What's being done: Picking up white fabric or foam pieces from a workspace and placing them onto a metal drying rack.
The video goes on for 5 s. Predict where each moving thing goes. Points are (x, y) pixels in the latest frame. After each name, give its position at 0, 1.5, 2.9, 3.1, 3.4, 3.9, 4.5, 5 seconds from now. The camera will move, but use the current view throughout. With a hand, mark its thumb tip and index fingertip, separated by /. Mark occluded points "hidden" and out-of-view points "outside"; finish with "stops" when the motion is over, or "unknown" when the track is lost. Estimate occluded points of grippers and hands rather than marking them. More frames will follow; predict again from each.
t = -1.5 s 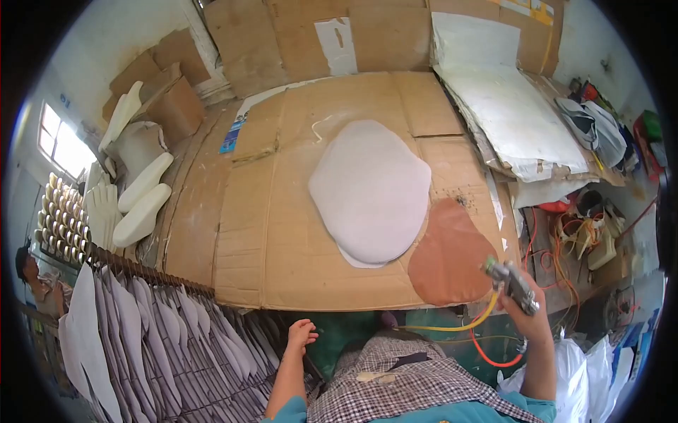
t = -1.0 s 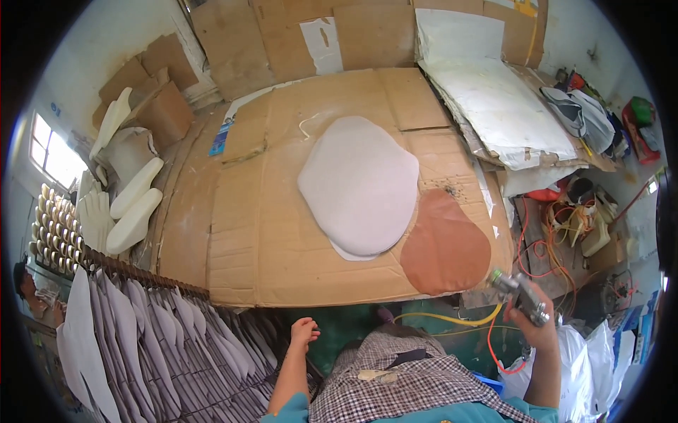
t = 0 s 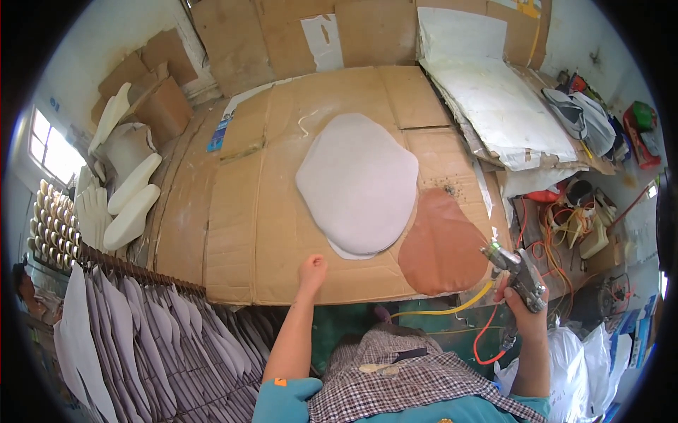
metal spray gun with hoses: (518, 273) (530, 264) (525, 319) (532, 313) (518, 337) (524, 307) (529, 327) (530, 294)
white sheet with brown underside: (357, 183) (361, 176) (214, 297) hidden hidden hidden hidden hidden
left hand: (323, 262)/(322, 258) (347, 240)/(342, 237) (152, 305)/(159, 281) unknown
right hand: (507, 290)/(513, 259) (520, 281)/(523, 257) (517, 335)/(523, 301) (521, 336)/(529, 304) (509, 354)/(515, 322) (511, 323)/(518, 290) (520, 342)/(528, 311) (516, 311)/(523, 286)

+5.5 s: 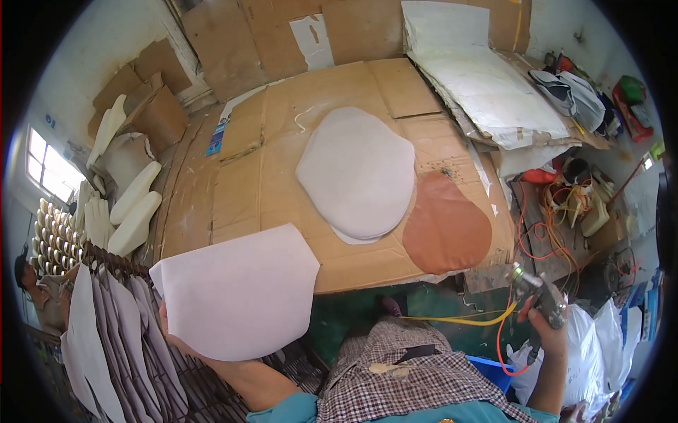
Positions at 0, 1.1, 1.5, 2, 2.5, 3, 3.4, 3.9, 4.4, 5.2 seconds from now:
metal spray gun with hoses: (540, 293) (534, 244) (465, 184) (433, 199) stops
white sheet with brown underside: hidden (254, 299) (276, 261) (191, 324) (112, 397) hidden hidden hidden hidden hidden
white sheet with brown underside: (356, 172) (356, 172) (356, 172) (356, 172) (356, 172) hidden hidden hidden (352, 173) (354, 251)
right hand: (529, 312)/(535, 285) (532, 254)/(527, 234) (453, 197)/(455, 176) (257, 233)/(247, 227) (213, 395)/(206, 416) unknown

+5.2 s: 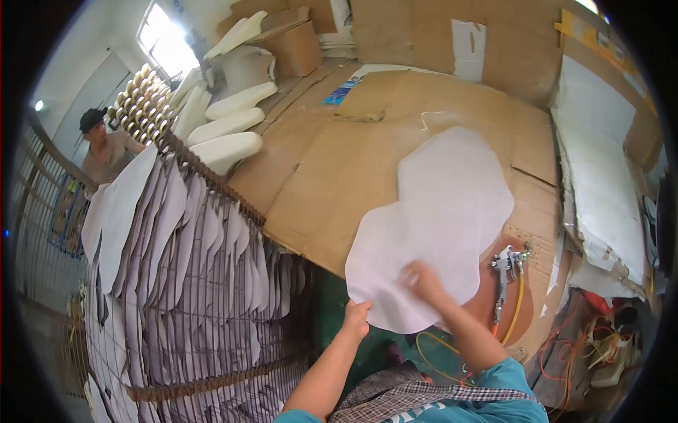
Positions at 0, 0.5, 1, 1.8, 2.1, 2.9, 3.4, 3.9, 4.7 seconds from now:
metal spray gun with hoses: (506, 264) (506, 264) (506, 264) (506, 264) (506, 264) (517, 332) (516, 385) (517, 398) (522, 390)
white sheet with brown underside: (408, 266) (397, 268) (115, 406) outside outside hidden hidden hidden hidden
left hand: (373, 300)/(369, 290) (330, 285)/(326, 261) unknown
right hand: (402, 282)/(406, 272) (452, 222)/(456, 227) (105, 321)/(105, 288) (314, 271)/(312, 262) (472, 280)/(480, 269) (504, 341)/(521, 313) (501, 393)/(524, 364) (499, 406)/(523, 378) (503, 404)/(523, 375)

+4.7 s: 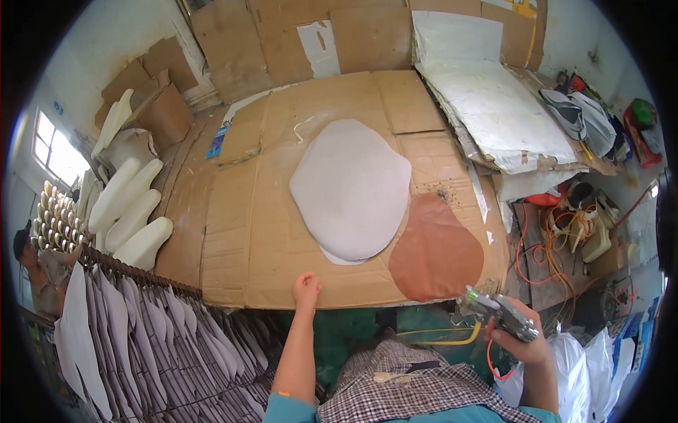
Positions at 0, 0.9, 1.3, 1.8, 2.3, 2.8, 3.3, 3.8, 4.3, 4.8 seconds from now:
metal spray gun with hoses: (503, 314) (520, 280) (528, 269) (521, 296) (521, 305) (515, 324) (523, 335) (537, 330) (534, 331) (533, 297)
white sheet with brown underside: (351, 190) (347, 192) (347, 192) (348, 190) (281, 287) (220, 339) (222, 343) (220, 340) (224, 340) (229, 338)
left hand: (315, 279)/(314, 275) (328, 247)/(327, 249) (329, 248)/(327, 248) (342, 251)/(336, 248) (205, 294)/(216, 266) (185, 321)/(194, 293) (181, 327)/(188, 302) (178, 333)/(185, 310) (177, 346)/(181, 322) (179, 349)/(178, 324)
right hand: (495, 335)/(496, 301) (512, 302)/(515, 271) (517, 290)/(520, 263) (514, 309)/(515, 281) (514, 321)/(516, 288) (507, 344)/(511, 308) (513, 352)/(521, 316) (525, 356)/(536, 319) (518, 356)/(528, 320) (520, 321)/(529, 289)

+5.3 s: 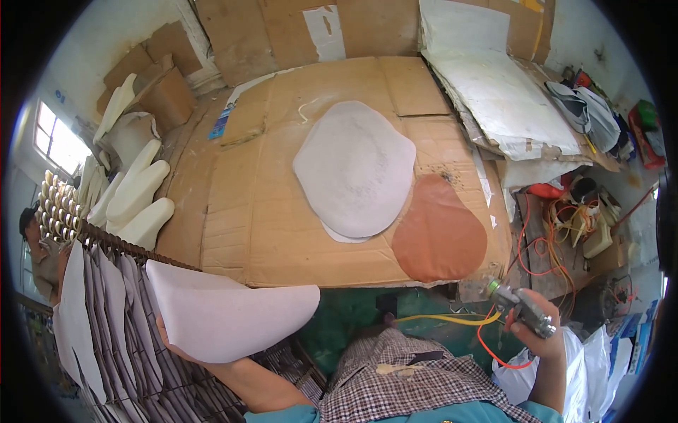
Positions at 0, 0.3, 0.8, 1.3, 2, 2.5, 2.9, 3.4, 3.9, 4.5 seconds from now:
metal spray gun with hoses: (522, 307) (530, 258) (518, 239) (417, 205) stops
white sheet with brown underside: (228, 313) (232, 308) (233, 310) (242, 243) (62, 338) hidden outside stops
white sheet with brown underside: (354, 169) (354, 169) (354, 169) (354, 169) (354, 169) (354, 169) (354, 169) (359, 167) (356, 162) (336, 221)
left hand: (183, 316)/(175, 296) (181, 318)/(180, 291) (168, 306)/(179, 272) (117, 244)/(119, 228) unknown
right hand: (516, 323)/(522, 286) (520, 279)/(526, 248) (510, 251)/(511, 229) (351, 225)/(330, 241) unknown

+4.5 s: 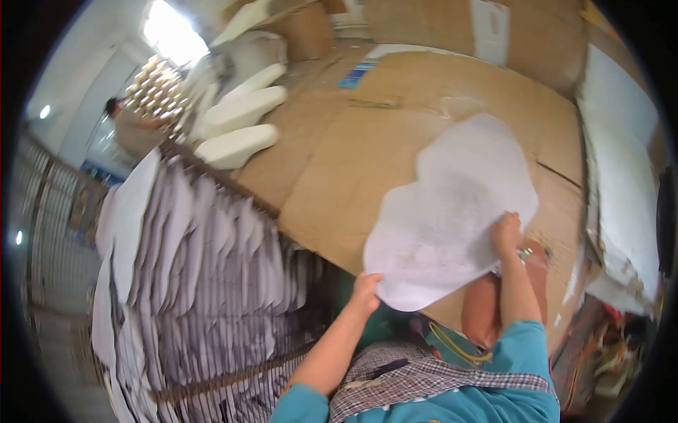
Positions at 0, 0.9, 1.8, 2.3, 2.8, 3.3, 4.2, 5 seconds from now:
white sheet with brown underside: (436, 238) (77, 345) (110, 379) (105, 366) stops
hinged wire rack shelf: (50, 304) (50, 304) (50, 304) (50, 304) (55, 302) (53, 313) (49, 303) (108, 330)
left hand: (385, 276)/(387, 264) (61, 331)/(61, 322) (81, 348)/(79, 345) (64, 323)/(62, 324) (62, 303)/(59, 309) (59, 317)/(58, 321) (66, 303)/(61, 302) (112, 405)/(88, 382)
right hand: (501, 222)/(507, 216) (81, 234)/(80, 225) (125, 315)/(117, 302) (129, 305)/(121, 295) (128, 294)/(120, 285) (162, 328)/(158, 327) (156, 326)/(150, 324) (165, 281)/(153, 259)

